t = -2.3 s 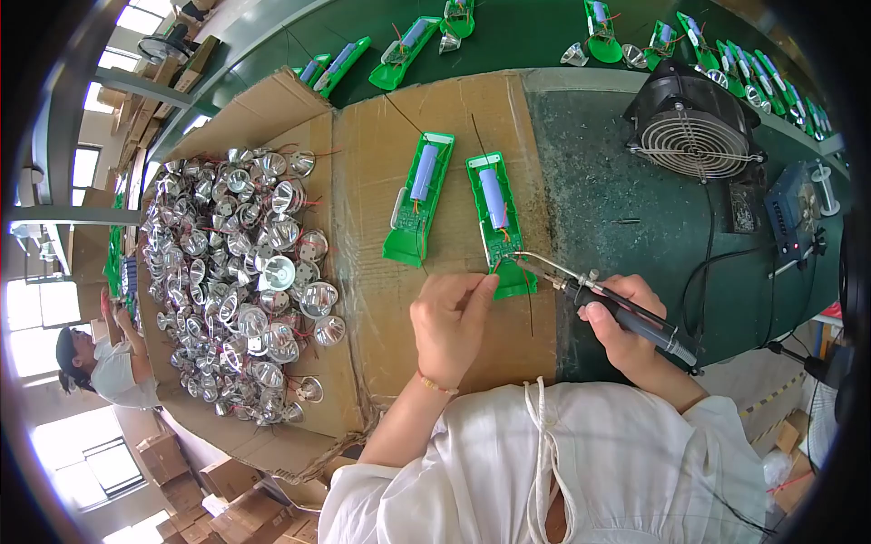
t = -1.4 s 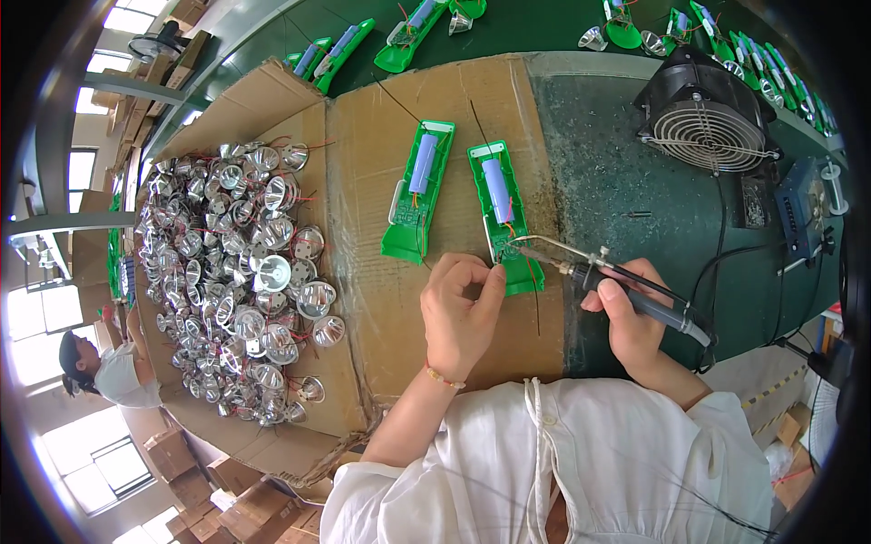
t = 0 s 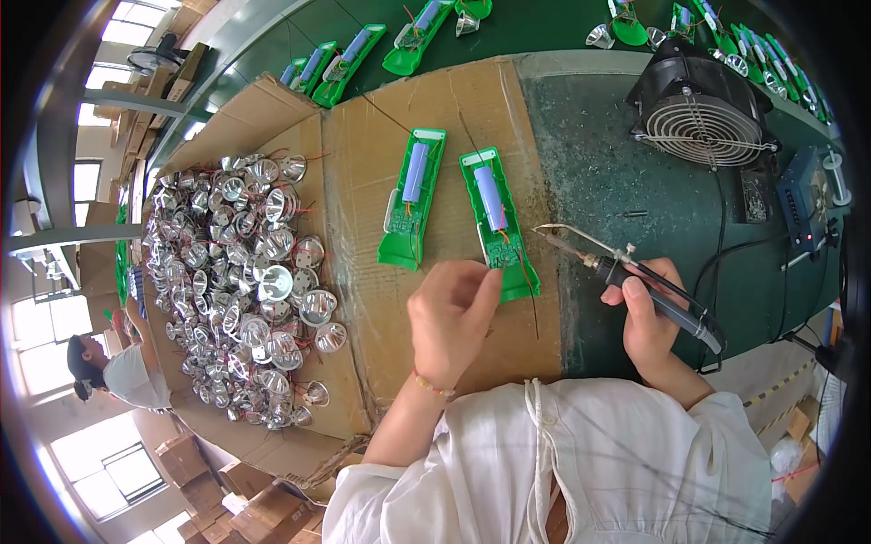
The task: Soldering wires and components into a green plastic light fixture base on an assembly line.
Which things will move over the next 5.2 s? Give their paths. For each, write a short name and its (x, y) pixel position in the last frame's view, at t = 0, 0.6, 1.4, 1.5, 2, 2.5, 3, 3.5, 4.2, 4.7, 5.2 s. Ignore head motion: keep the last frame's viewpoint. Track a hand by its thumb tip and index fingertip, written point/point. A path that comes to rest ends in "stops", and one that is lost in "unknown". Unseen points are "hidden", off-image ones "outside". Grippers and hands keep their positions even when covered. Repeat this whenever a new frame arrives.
soldering iron with solder feeder: (637, 287) (658, 273) (645, 275) (649, 278) (600, 307) (596, 310) (598, 310) (597, 306) (602, 294) (635, 272) (628, 277)
green light base with battery: (497, 222) (562, 4) stops
green light base with battery: (412, 199) (412, 199) (412, 199) (412, 199) (412, 199) (412, 199) (412, 199) (412, 199) (412, 199) (472, 234) (438, 8)
silver reflector cup with wires: hidden hidden hidden (326, 189) hidden hidden hidden hidden hidden (470, 348) (402, 52)
left hand: (495, 274)/(487, 283) (480, 14)/outside (305, 154)/(303, 151) (329, 162)/(331, 163) (465, 288)/(465, 295) (472, 292)/(468, 298) (473, 293)/(469, 299) (472, 292)/(467, 298) (469, 287)/(465, 296) (463, 289)/(461, 297) (401, 19)/(395, 21)
right hand: (627, 279)/(629, 270) (638, 254)/(640, 252) (631, 258)/(632, 256) (632, 263)/(632, 261) (573, 302)/(581, 292) (572, 304)/(583, 294) (571, 304)/(580, 294) (573, 297)/(581, 291) (582, 287)/(587, 280) (615, 259)/(619, 256) (599, 265)/(606, 261)

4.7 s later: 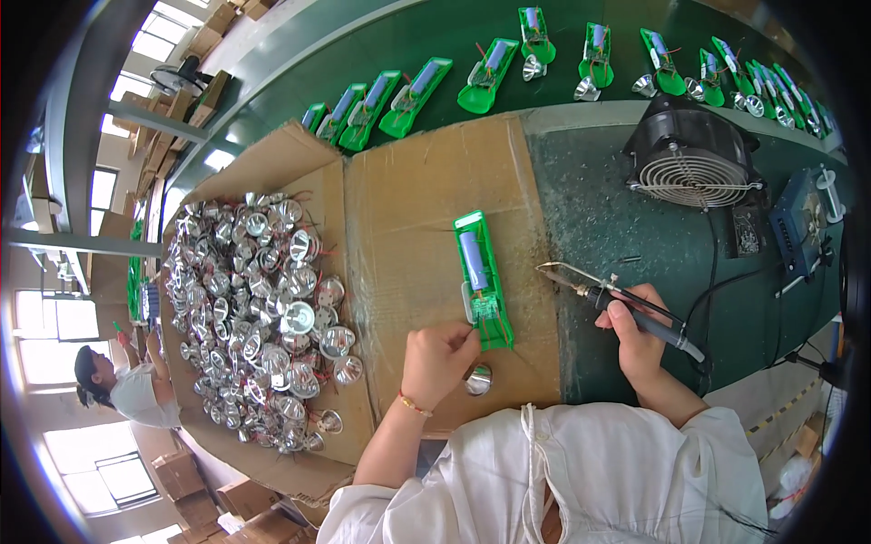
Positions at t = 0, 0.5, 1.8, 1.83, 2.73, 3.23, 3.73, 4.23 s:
soldering iron with solder feeder: (630, 311) (624, 317) (635, 301) (635, 300) (597, 337) (595, 331) (590, 331) (583, 330)
green light base with battery: (482, 280) (456, 58) (475, 72) stops
silver reflector cup with wires: (478, 379) (421, 103) (446, 121) stops
silver reflector cup with wires: hidden hidden (297, 242) (297, 241) hidden hidden (474, 358) hidden
left hand: (472, 329)/(470, 335) (419, 68)/(413, 70) (314, 250)/(310, 236) (314, 248)/(309, 236) (479, 314)/(475, 317) (477, 311)/(473, 316) (477, 306)/(471, 314) (477, 302)/(472, 313)
right hand: (612, 301)/(615, 298) (597, 306)/(604, 302) (616, 286)/(616, 285) (616, 286)/(616, 285) (570, 333)/(580, 321) (571, 324)/(578, 318) (564, 324)/(574, 318) (554, 322)/(565, 317)

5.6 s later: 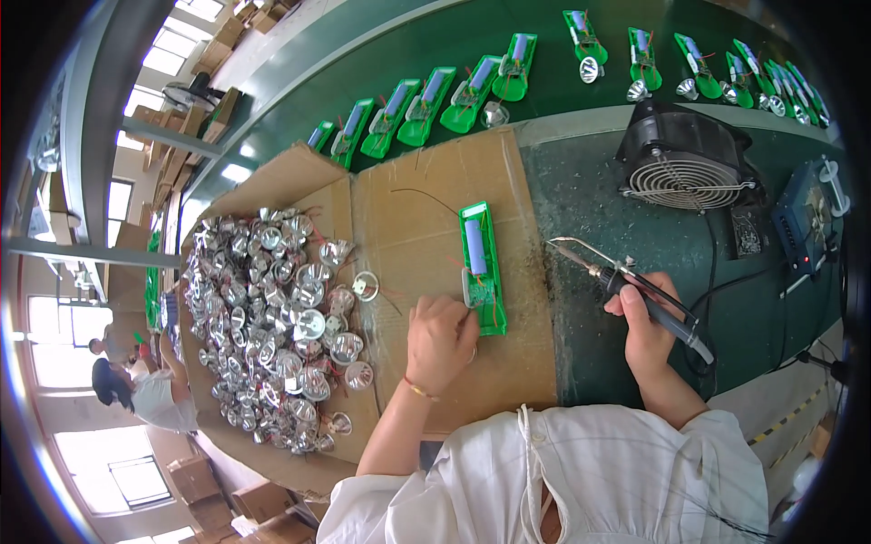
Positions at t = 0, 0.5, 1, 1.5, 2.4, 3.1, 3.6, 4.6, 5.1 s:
soldering iron with solder feeder: (642, 299) (643, 309) (644, 306) (655, 289) (593, 328) (589, 325) (577, 323) (580, 329) (577, 323)
green light base with battery: (482, 268) (572, 67) stops
green light base with battery: (426, 106) (426, 106) (433, 103) (435, 253) stops
left hand: (471, 311)/(464, 318) (531, 74)/(511, 68) (449, 121)/(445, 122) (407, 282)/(384, 272) (471, 294)/(465, 297) (473, 289)/(469, 293) stops
right hand: (625, 285)/(628, 282) (617, 293)/(624, 291) (618, 293)/(622, 291) (644, 275)/(644, 273) (567, 320)/(577, 312) (561, 316)/(571, 309) (550, 317)/(560, 309) (553, 324)/(563, 316) (551, 317)/(561, 309)

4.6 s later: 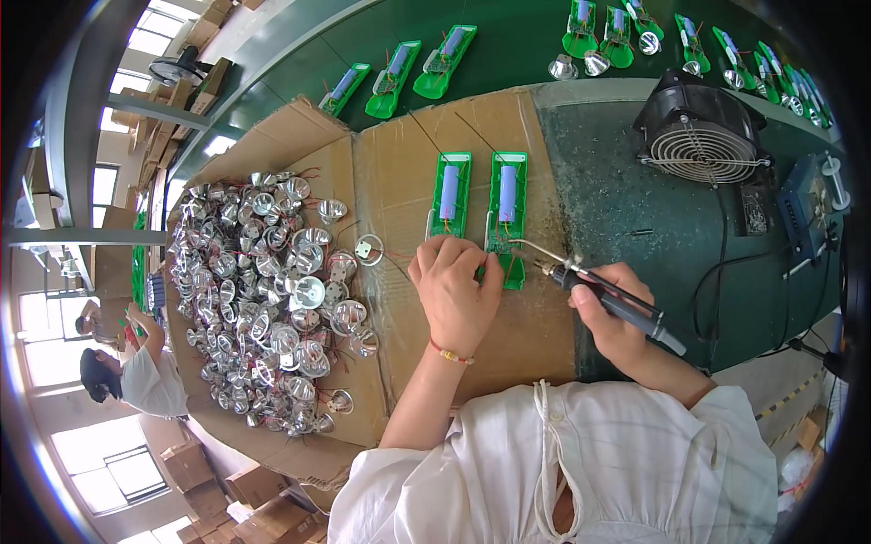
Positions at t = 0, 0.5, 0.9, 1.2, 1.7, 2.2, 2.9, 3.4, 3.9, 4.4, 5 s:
soldering iron with solder feeder: (603, 294) (599, 287) (632, 295) (669, 285) (667, 283) (668, 276) (633, 335) (616, 335) (622, 332) (613, 325) (618, 323)
green light base with battery: (506, 220) (506, 220) (506, 220) (527, 198) (570, 43) stops
silver reflector cup with wires: (369, 249) (369, 249) (369, 249) (369, 249) (369, 249) (369, 249) (484, 358) (498, 357) (497, 356) (509, 355) (512, 355)
left hand: (490, 256)/(485, 261) (487, 254)/(484, 257) (486, 261)/(478, 264) (503, 243)/(493, 238) (466, 140)/(431, 87) (421, 267)/(394, 249) (488, 319)/(485, 322) (504, 313)/(497, 316) stops
right hand: (575, 288)/(585, 280) (573, 280)/(582, 273) (606, 283)/(614, 277) (644, 269)/(649, 267) (641, 269)/(646, 266) (647, 260)/(646, 255) (602, 332)/(611, 320) (590, 332)/(599, 321) (600, 325)/(606, 317) (588, 315)/(596, 309) (596, 314)/(600, 308)

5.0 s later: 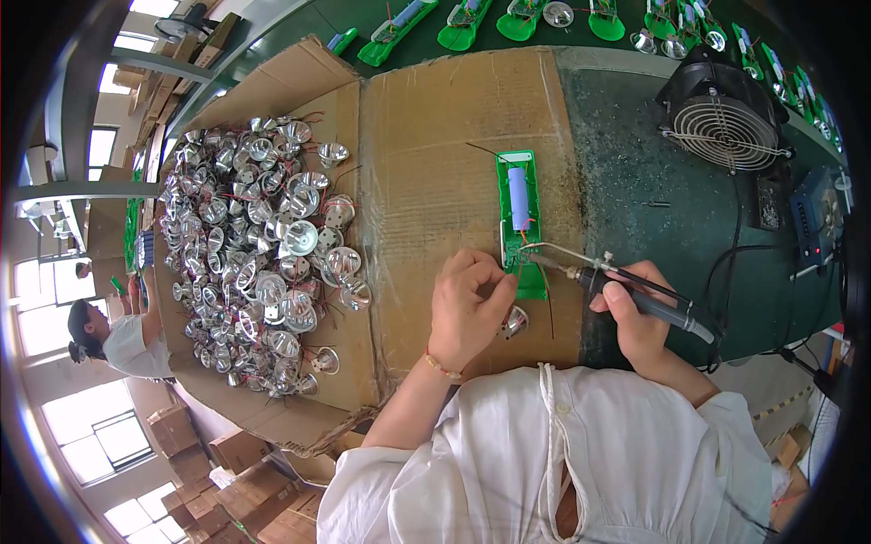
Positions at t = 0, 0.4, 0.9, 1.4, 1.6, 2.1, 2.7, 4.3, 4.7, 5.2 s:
soldering iron with solder feeder: (630, 295) (648, 292) (663, 286) (661, 277) (662, 275) (656, 287) (652, 289) hidden (670, 267) (673, 269)
green light base with battery: (521, 224) (521, 224) (490, 209) (483, 204) (471, 203) outside (460, 12) stops
green light base with battery: (465, 19) (465, 19) (465, 19) (465, 19) (465, 19) (465, 19) outside (440, 210) stops
silver reflector cup with wires: (513, 321) (513, 319) (485, 297) (479, 301) (471, 296) (448, 17) (439, 45) stops
left hand: (506, 276)/(500, 280) (503, 275)/(498, 279) (459, 255)/(453, 247) (487, 243)/(457, 246) (478, 235)/(445, 248) outside (521, 30)/(513, 29) (406, 281)/(401, 271) (424, 293)/(412, 283) (418, 282)/(397, 257)
right hand: (608, 283)/(611, 278) (628, 278)/(632, 272) (645, 271)/(647, 266) (638, 264)/(639, 259) (642, 259)/(642, 259) (625, 272)/(636, 266) (616, 268)/(627, 262) unknown

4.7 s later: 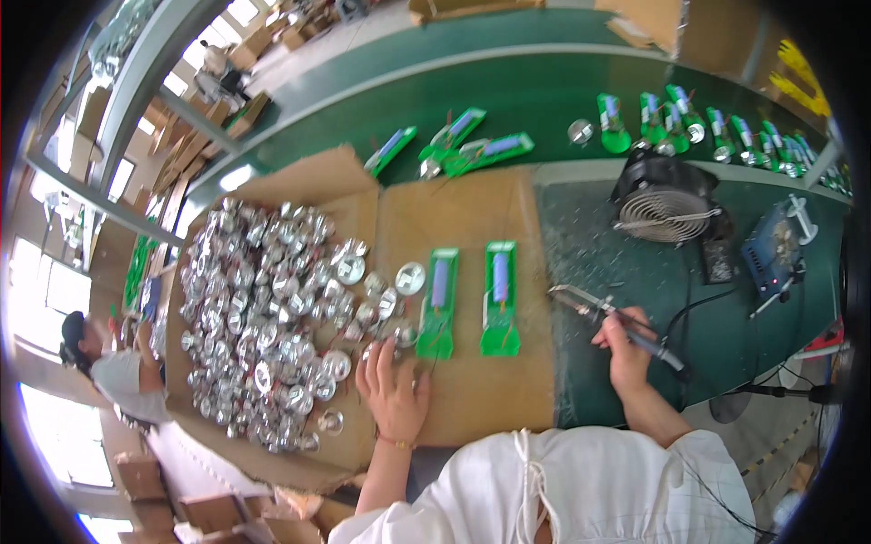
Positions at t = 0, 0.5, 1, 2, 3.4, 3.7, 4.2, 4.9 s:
soldering iron with solder feeder: (629, 332) (631, 333) (631, 338) (592, 359) (578, 348) (587, 351) (611, 350) (633, 326)
green light base with battery: (501, 299) (501, 299) (501, 299) (501, 299) (501, 299) (501, 299) (499, 294) (547, 197)
silver reflector cup with wires: (410, 279) (410, 279) (385, 304) (494, 380) hidden hidden hidden hidden
left hand: (422, 369)/(413, 359) (419, 357)/(403, 335) (377, 304)/(377, 299) (488, 334)/(483, 335) (487, 332)/(483, 338) (487, 335)/(483, 340) (483, 334)/(476, 342) (521, 218)/(514, 223)
right hand: (610, 316)/(611, 318) (614, 317)/(614, 317) (611, 325)/(613, 324) (570, 354)/(578, 347) (557, 342)/(565, 337) (563, 342)/(570, 339) (584, 340)/(590, 335) (612, 315)/(616, 317)

